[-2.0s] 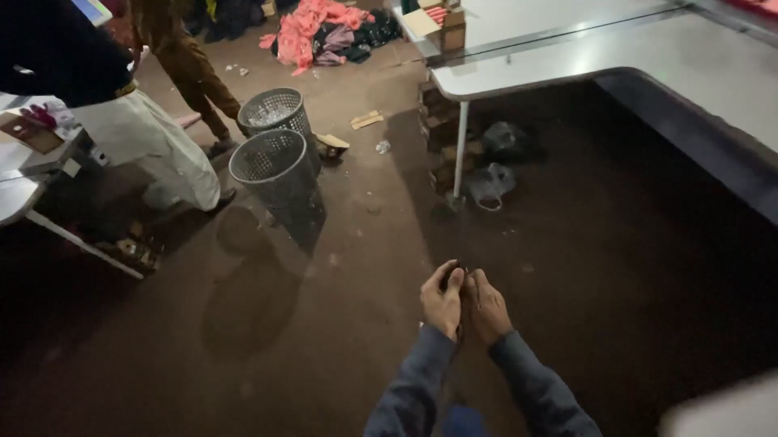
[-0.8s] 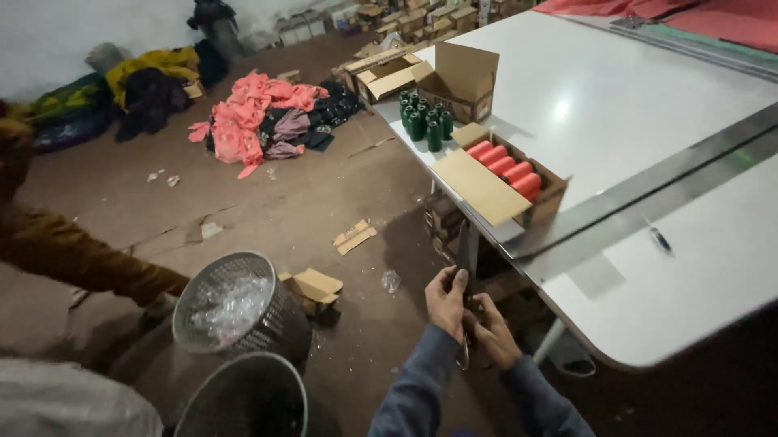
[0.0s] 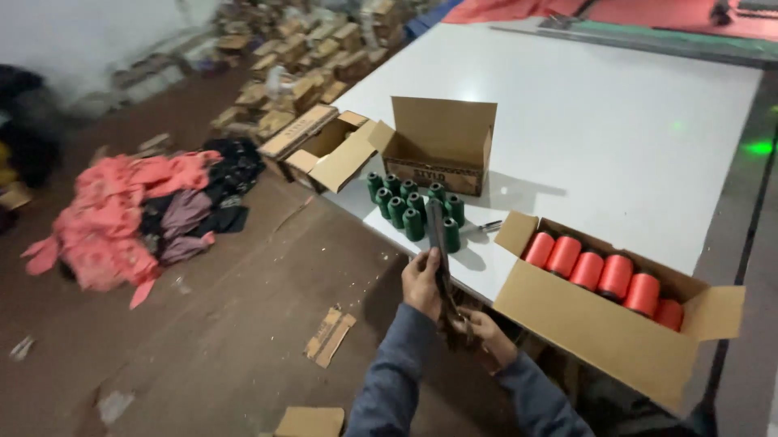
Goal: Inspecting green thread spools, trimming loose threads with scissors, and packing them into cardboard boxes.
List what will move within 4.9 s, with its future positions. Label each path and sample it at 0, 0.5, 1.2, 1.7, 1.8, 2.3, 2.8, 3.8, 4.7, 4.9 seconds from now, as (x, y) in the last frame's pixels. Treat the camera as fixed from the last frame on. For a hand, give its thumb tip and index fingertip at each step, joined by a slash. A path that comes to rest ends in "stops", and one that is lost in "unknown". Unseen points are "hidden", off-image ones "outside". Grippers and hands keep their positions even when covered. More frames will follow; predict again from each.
large tailor scissors with brass handles: (442, 273) (463, 237) (457, 198) (454, 153) (451, 149) (436, 143) (409, 165) (404, 160) (429, 177) (422, 168)
green thread spool: (413, 225) (413, 225) (415, 211) (402, 184) (393, 173) (371, 159) (362, 139) (347, 121) (355, 134) (354, 134)
left hand: (434, 250)/(440, 251) (418, 255)/(410, 246) (416, 210)/(419, 213) (396, 175)/(407, 191) (390, 162)/(402, 181) (367, 160)/(391, 161) (359, 129)/(374, 142) (349, 108)/(357, 125) (357, 121)/(364, 140) (357, 117)/(366, 137)
right hand: (453, 320)/(440, 312) (456, 255)/(443, 269) (432, 211)/(426, 231) (406, 172)/(419, 178) (408, 168)/(416, 175) (393, 166)/(401, 165) (385, 182)/(403, 187) (404, 171)/(421, 173) (446, 185)/(452, 193) (436, 177)/(442, 184)

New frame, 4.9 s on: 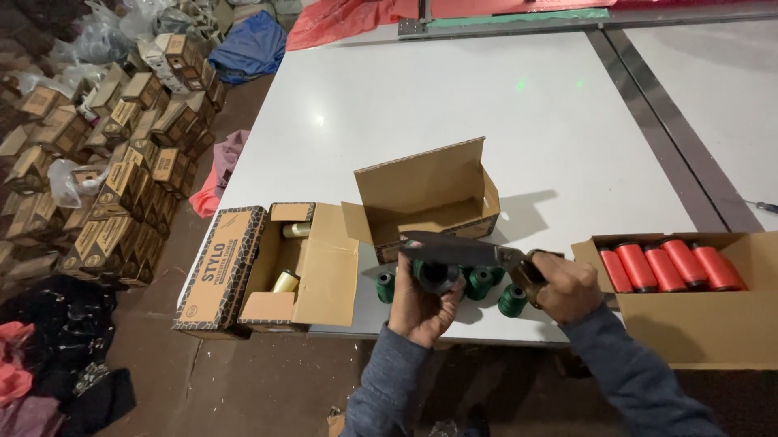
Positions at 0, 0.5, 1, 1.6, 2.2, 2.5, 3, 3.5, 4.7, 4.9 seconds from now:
large tailor scissors with brass handles: (490, 255) (486, 258) (485, 254) (486, 260) (499, 242) (485, 254) (487, 257) (485, 257) (485, 251) (500, 244)
green thread spool: (434, 272) (440, 274) (442, 276) (441, 276) (425, 259) (435, 257) (439, 262) (434, 258) (417, 252) (419, 249)
left hand: (413, 243)/(443, 265) (424, 241)/(442, 270) (426, 245)/(449, 270) (426, 243)/(446, 270) (408, 244)/(434, 252) (409, 245)/(436, 244) (415, 250)/(438, 245) (410, 249)/(438, 245) (443, 255)/(411, 227) (439, 248)/(414, 225)
right hand: (525, 263)/(534, 267) (507, 267)/(530, 269) (521, 261)/(535, 268) (503, 271)/(530, 272) (502, 268)/(534, 275) (491, 282)/(520, 276) (502, 275)/(526, 281) (492, 280)/(523, 276) (502, 279)/(518, 281) (502, 278)/(513, 287)

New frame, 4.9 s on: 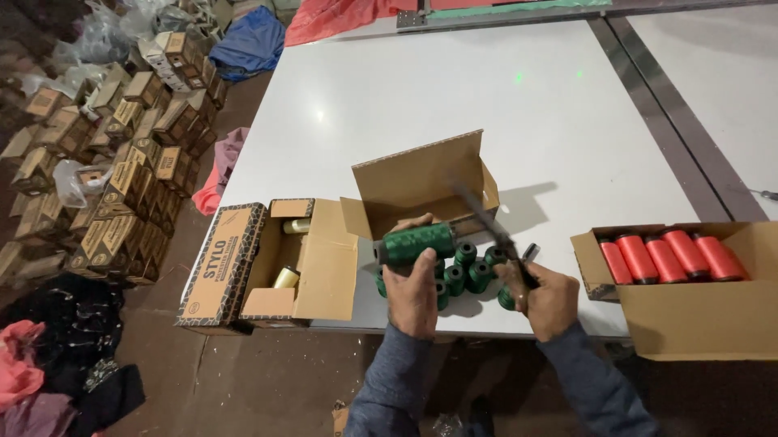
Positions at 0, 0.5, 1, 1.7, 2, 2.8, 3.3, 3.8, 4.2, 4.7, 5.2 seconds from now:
large tailor scissors with brass handles: (498, 239) (554, 272) (549, 267) (537, 233) stops
green thread spool: (416, 245) (441, 252) (464, 250) (473, 251) (487, 243) (487, 249) (490, 244) (494, 253) (494, 244) (492, 249) (491, 252)
left hand: (435, 244)/(410, 221) (456, 246)/(439, 243) (482, 256)/(460, 243) (478, 260)/(462, 241) (489, 289)/(483, 308) (475, 251)/(476, 256) (472, 254)/(471, 252) (472, 249)/(476, 253) (463, 253)/(467, 252) (472, 253)/(478, 251) (469, 250)/(468, 245)
right hand: (501, 273)/(513, 282) (555, 311)/(562, 307) (551, 307)/(566, 294) (488, 269)/(494, 232) (508, 242)/(501, 231) (491, 272)/(506, 235) (499, 276)/(516, 239) (490, 275)/(500, 240) (498, 267)/(513, 233) (495, 270)/(506, 234) (489, 271)/(511, 242)

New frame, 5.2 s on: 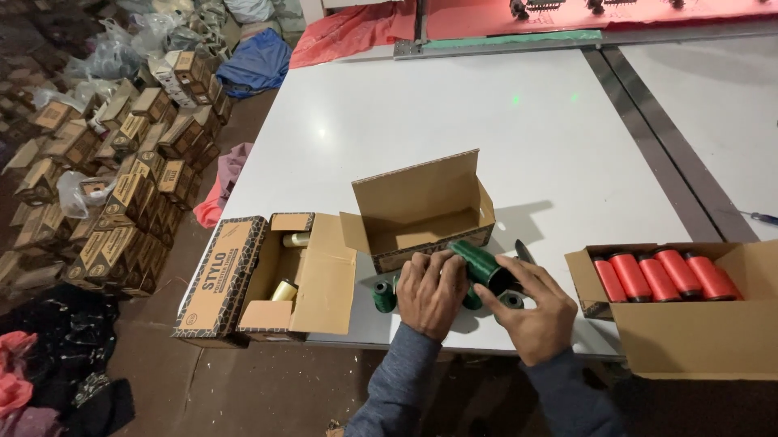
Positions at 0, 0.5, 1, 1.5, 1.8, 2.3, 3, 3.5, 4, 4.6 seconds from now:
green thread spool: (481, 266) (475, 259) (472, 265) (510, 257) (514, 277) (516, 266) (516, 253) (495, 257) (491, 258) (521, 269)
left hand: (460, 263)/(460, 259) (461, 270)/(458, 267) (430, 263)/(432, 265) (374, 248)/(374, 264) (468, 271)/(459, 244) (404, 254)/(414, 263) (417, 265)/(436, 278) (465, 280)/(460, 268) (463, 283)/(472, 298) (344, 269)/(350, 294)
right hand: (479, 285)/(501, 256) (499, 270)/(505, 261) (510, 270)/(487, 267) (540, 248)/(536, 233) (534, 243)/(517, 235) (506, 249)/(504, 243) (541, 241)/(520, 235) (508, 251)/(497, 236) (497, 250)/(493, 240) (538, 246)/(524, 245)

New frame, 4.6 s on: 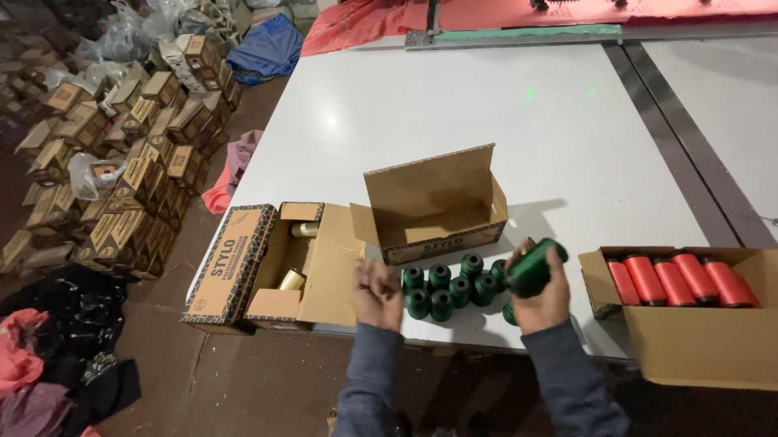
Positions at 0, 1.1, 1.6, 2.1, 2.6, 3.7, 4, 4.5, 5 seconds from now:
green thread spool: (535, 267) (440, 213) (388, 236) stops
green thread spool: hidden hidden (392, 290) (382, 261) (416, 257) (447, 282) (447, 290) (457, 284) (424, 269)
left hand: (354, 260)/(361, 285) (386, 277)/(401, 288) (402, 306)/(386, 275) (388, 269)/(369, 251) (418, 275)/(406, 253) (426, 274)/(460, 287) (437, 278)/(465, 299) (453, 324)/(441, 306) (427, 271)/(419, 265)
right hand: (553, 245)/(537, 243) (422, 209)/(446, 197) (398, 244)/(395, 236) (406, 241)/(407, 244) (449, 249)/(442, 234) (459, 282)/(472, 255) (456, 280)/(461, 254) (475, 264)/(478, 254) (483, 271)/(490, 260)

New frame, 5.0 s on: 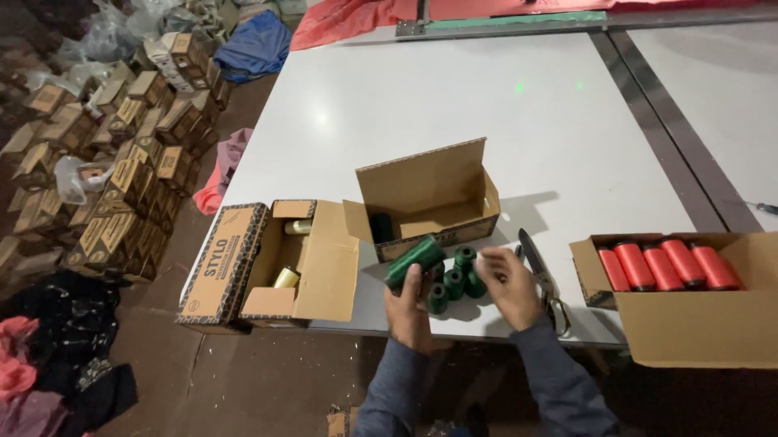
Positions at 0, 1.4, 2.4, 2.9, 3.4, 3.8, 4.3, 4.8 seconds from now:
large tailor scissors with brass handles: (543, 282) (539, 275) (483, 266) (479, 266) (476, 267) (477, 268) (473, 270) (497, 261)
green thread spool: (415, 263) (442, 250) (436, 248) stops
left hand: (417, 265)/(411, 259) (446, 247)/(431, 242) (442, 253)/(433, 245) (440, 257)/(429, 244) (432, 256)/(423, 243) (434, 256)/(425, 242) (432, 258)/(425, 245) (438, 250)/(423, 245)
right hand: (474, 264)/(481, 253) (551, 279)/(523, 305) (472, 314)/(505, 318) (467, 318)/(502, 323) (467, 317)/(501, 325) (465, 326)/(500, 325) (461, 323)/(500, 328) (495, 306)/(494, 316)

